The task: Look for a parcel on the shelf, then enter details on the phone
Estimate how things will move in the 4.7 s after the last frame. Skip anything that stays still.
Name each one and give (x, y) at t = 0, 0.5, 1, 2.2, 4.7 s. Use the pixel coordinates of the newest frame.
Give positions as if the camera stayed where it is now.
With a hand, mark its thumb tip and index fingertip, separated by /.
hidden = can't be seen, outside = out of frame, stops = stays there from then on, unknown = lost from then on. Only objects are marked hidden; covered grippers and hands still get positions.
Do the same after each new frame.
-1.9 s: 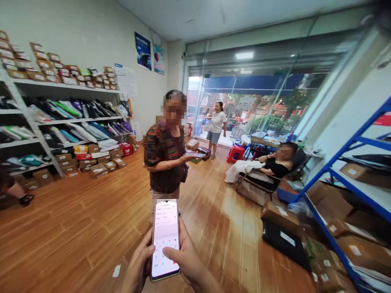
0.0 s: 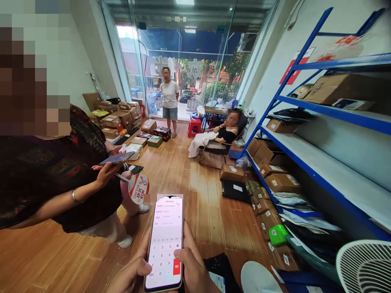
smartphone with lit screen: (166, 243) (167, 240) (174, 238) (169, 260) (142, 270)
left hand: (156, 272)/(148, 223) (156, 262)/(149, 221) (160, 259)/(161, 222) (162, 262)/(156, 235) unknown
right hand: (175, 253)/(171, 215) (176, 248)/(172, 214) (182, 227)/(180, 212) (180, 236)/(176, 226) (150, 269)/(148, 241)

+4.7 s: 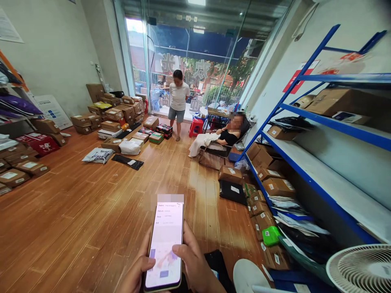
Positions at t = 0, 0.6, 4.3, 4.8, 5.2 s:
right hand: (174, 245)/(168, 223) (172, 257)/(168, 224) unknown

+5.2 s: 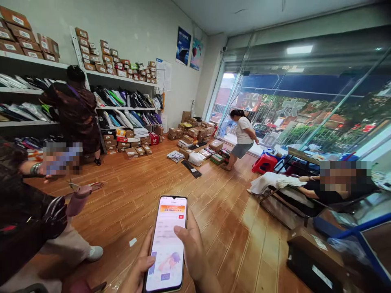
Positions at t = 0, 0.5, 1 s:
left hand: (152, 251)/(154, 226) (159, 277)/(153, 226) (159, 278)/(153, 227)
right hand: (174, 224)/(172, 211) (173, 270)/(172, 224) (167, 267)/(170, 227)

